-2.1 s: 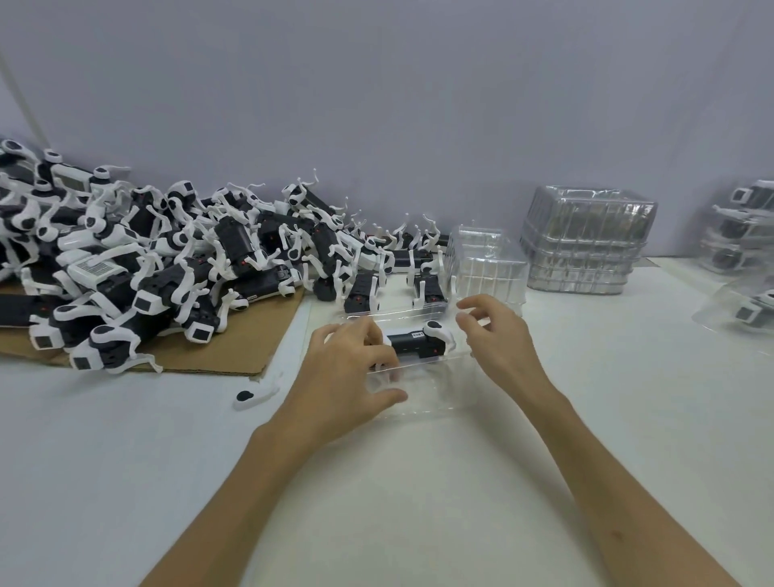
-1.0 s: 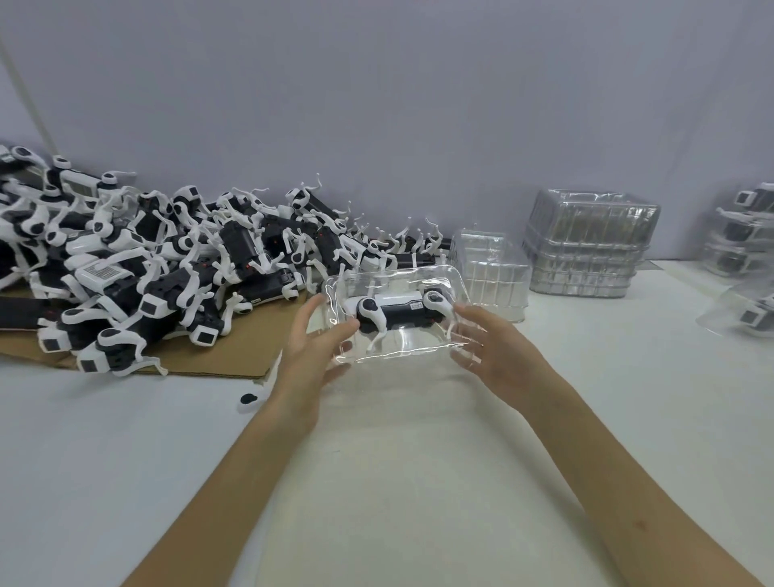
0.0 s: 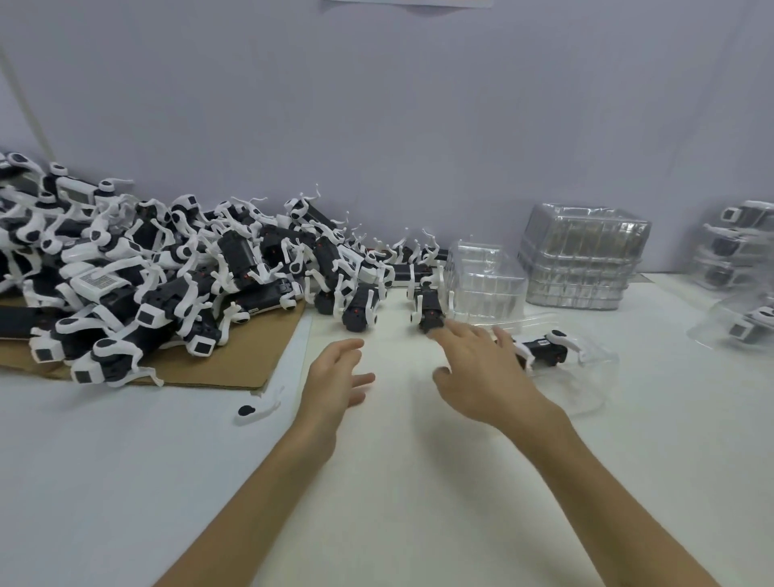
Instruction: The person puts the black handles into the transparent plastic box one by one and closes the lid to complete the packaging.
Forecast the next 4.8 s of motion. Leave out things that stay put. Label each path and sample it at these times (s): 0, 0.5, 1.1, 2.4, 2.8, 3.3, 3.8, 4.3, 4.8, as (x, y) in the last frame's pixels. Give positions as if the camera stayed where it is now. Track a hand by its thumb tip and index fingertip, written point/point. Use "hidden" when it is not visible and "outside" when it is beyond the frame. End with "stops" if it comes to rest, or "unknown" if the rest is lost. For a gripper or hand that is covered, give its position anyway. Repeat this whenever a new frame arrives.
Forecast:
black and white robot dog toy: (541, 351) (641, 338) (677, 334) stops
clear plastic tray: (554, 366) (654, 359) (675, 350) stops
clear plastic tray: hidden hidden (481, 289) (405, 271) (393, 313) (395, 320) (405, 318) (408, 318) (401, 326)
clear plastic tray: hidden hidden (481, 293) (405, 273) (393, 316) (395, 323) (404, 320) (408, 320) (401, 328)
clear plastic tray: hidden hidden (482, 285) (405, 267) (393, 311) (395, 318) (405, 315) (408, 315) (401, 323)
left hand: (352, 352)/(365, 341) (349, 355)/(360, 342) (354, 358)/(362, 346) (348, 315)/(376, 319) (380, 339)/(387, 329) (403, 354)/(398, 360) (397, 345)/(409, 345) (392, 344)/(415, 342) (415, 370)/(423, 360)
right hand: (438, 361)/(424, 325) (535, 327)/(545, 314) (490, 278)/(488, 255) (426, 347)/(429, 326) (410, 389)/(404, 356) (418, 355)/(411, 350) (429, 346)/(414, 344) (430, 344)/(414, 336) (417, 358)/(416, 352)

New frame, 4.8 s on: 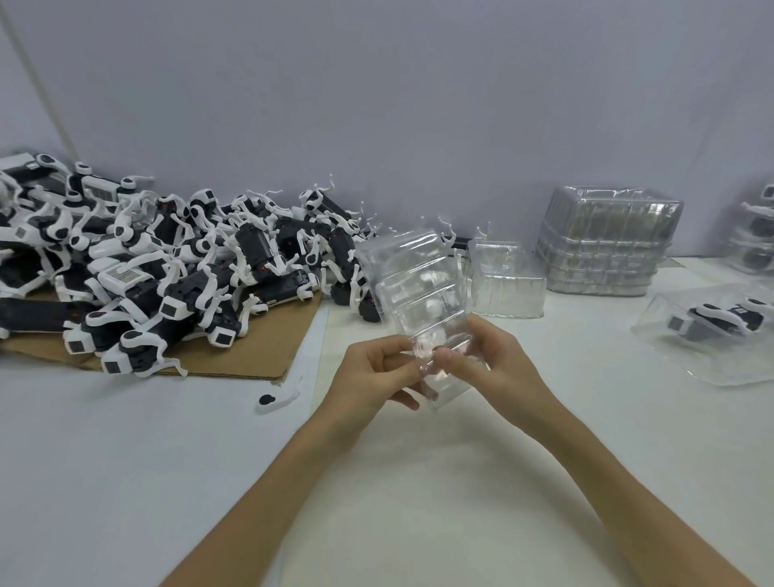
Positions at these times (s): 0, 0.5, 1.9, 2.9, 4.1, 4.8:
clear plastic tray: (418, 315) (430, 302) (410, 293) (551, 229) (422, 268) (293, 259)
clear plastic tray: (418, 317) (431, 309) (428, 352) (454, 387) stops
clear plastic tray: (418, 312) (432, 300) (412, 288) (554, 222) (423, 260) (538, 224)
left hand: (433, 359)/(441, 349) (405, 344)/(414, 347) (371, 320)/(384, 326) (303, 284)/(328, 305) (423, 337)/(427, 332) (244, 275)/(257, 275)
right hand: (435, 347)/(433, 341) (463, 319)/(462, 321) (426, 359)/(445, 294) (527, 285)/(543, 278) (449, 341)/(448, 334) (549, 281)/(565, 286)

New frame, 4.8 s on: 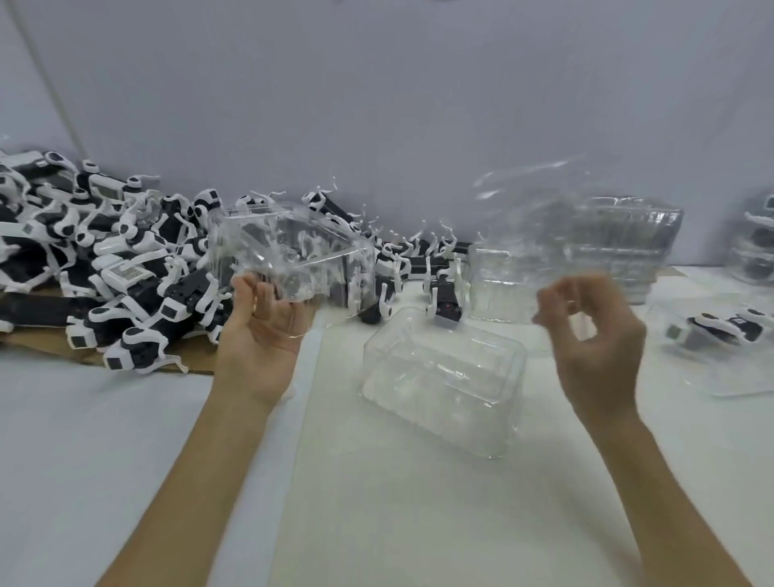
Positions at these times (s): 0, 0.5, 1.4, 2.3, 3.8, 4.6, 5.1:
black and white robot dog toy: (445, 300) (445, 300) hidden hidden (441, 307) (407, 303) (385, 293)
clear plastic tray: (293, 260) (280, 248) (273, 259) (379, 285) (440, 420) (431, 438) (431, 438)
clear plastic tray: (444, 381) (444, 381) (454, 348) (504, 268) stops
clear plastic tray: (535, 230) (470, 308) (467, 315) (504, 252) stops
left hand: (244, 274)/(257, 275) (235, 271)/(257, 279) (231, 273)/(252, 281) (319, 298)/(335, 319) (382, 349)/(384, 344) (362, 306)/(365, 280) (344, 291)/(367, 277)
right hand: (544, 287)/(559, 292) (470, 326)/(480, 304) (468, 347)/(474, 317) (441, 301)/(426, 299) (460, 295)/(457, 301) (467, 271)/(461, 280) (409, 333)/(431, 257)

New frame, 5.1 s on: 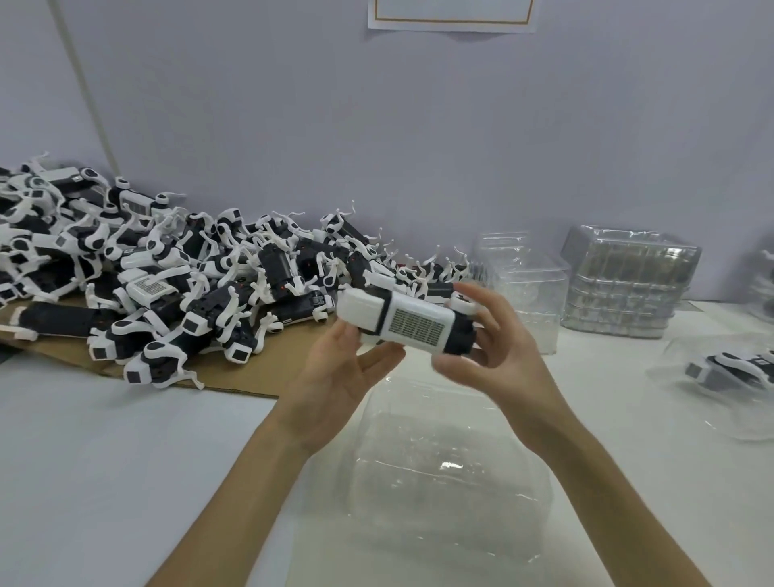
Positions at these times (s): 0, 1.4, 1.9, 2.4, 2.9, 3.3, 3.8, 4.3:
black and white robot dog toy: (406, 321) (446, 393) (449, 397) (455, 389) (444, 368) (443, 357) (438, 352) (432, 340)
clear plastic tray: (450, 474) (450, 474) (450, 474) (459, 423) (450, 382) (450, 372) (445, 368) (436, 354)
left hand: (367, 318)/(388, 303) (382, 361)/(399, 365) (409, 372)/(409, 363) (404, 363)/(395, 358) (392, 345)/(393, 320) (426, 373)/(396, 344) (411, 363)/(363, 329) (417, 380)/(376, 318)
right hand: (430, 363)/(453, 287) (459, 361)/(463, 379) (458, 370)/(466, 386) (500, 359)/(489, 367) (480, 353)/(486, 335) (485, 349)/(505, 305) (484, 361)/(487, 311) (476, 361)/(498, 297)

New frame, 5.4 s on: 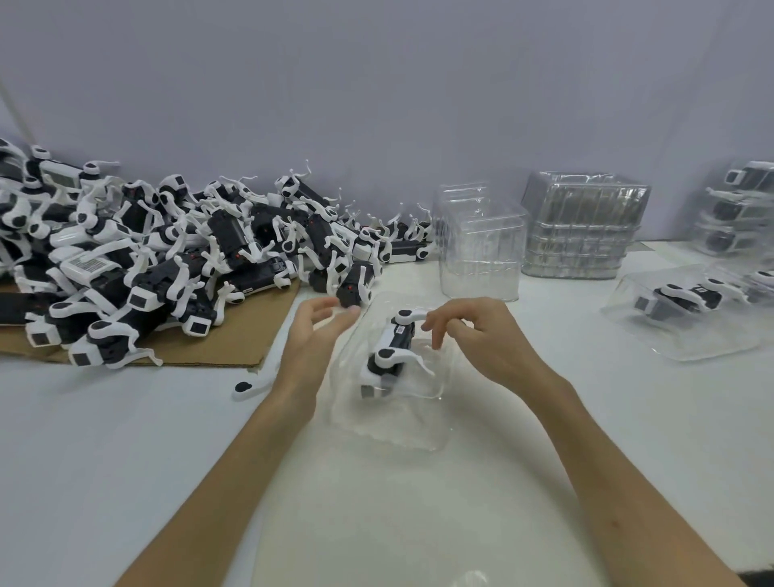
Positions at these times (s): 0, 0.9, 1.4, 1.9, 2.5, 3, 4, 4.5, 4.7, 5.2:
black and white robot dog toy: (392, 353) (401, 368) (403, 369) (401, 370) (402, 346) (472, 332) (553, 285) stops
clear plastic tray: (394, 375) (421, 395) (421, 395) (421, 395) (408, 371) (480, 354) (562, 310) stops
clear plastic tray: (481, 232) (481, 232) (481, 232) (481, 232) (481, 232) (481, 232) (481, 232) (481, 232) (475, 233) (487, 212)
left hand: (354, 305)/(343, 298) (410, 356)/(421, 359) (407, 359)/(420, 364) (413, 358)/(424, 365) (332, 304)/(333, 303) (343, 302)/(361, 311) (341, 313)/(366, 317) (346, 321)/(369, 321) stops
right hand: (454, 329)/(433, 347) (431, 383)/(417, 348) (426, 388)/(424, 366) (434, 376)/(419, 369) (447, 385)/(425, 367) (337, 353)/(360, 287) (507, 299)/(521, 259) (474, 241)/(475, 206) (459, 234)/(468, 214) (476, 206)/(479, 195)

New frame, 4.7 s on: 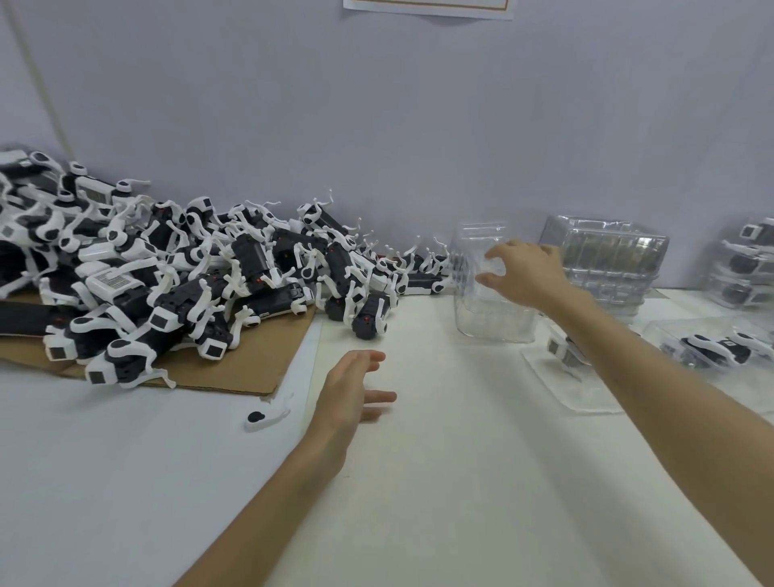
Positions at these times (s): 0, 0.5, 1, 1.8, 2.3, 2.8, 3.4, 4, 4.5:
black and white robot dog toy: (578, 352) (578, 352) (578, 352) (578, 352) (621, 344) (613, 344) (613, 344) hidden hidden
clear plastic tray: (587, 374) (587, 374) (587, 374) (587, 374) (629, 367) (625, 366) (625, 366) hidden hidden
clear plastic tray: (496, 274) (509, 254) (492, 196) (388, 343) (398, 364) (421, 353) (438, 371) (443, 356) (440, 336)
left hand: (365, 356)/(388, 357) (364, 356)/(389, 357) (362, 356)/(387, 358) (374, 358)/(329, 341) (378, 356)/(339, 340) (401, 354)/(373, 330) (404, 364)/(378, 347) (409, 364)/(397, 355) (397, 350)/(370, 315)
right hand: (480, 273)/(488, 254) (498, 247)/(500, 237) (485, 234)/(483, 207) (475, 349)/(453, 314) (537, 349)/(547, 327) (458, 350)/(456, 330) (521, 331)/(524, 326) (508, 328)/(503, 307) (470, 348)/(473, 323)

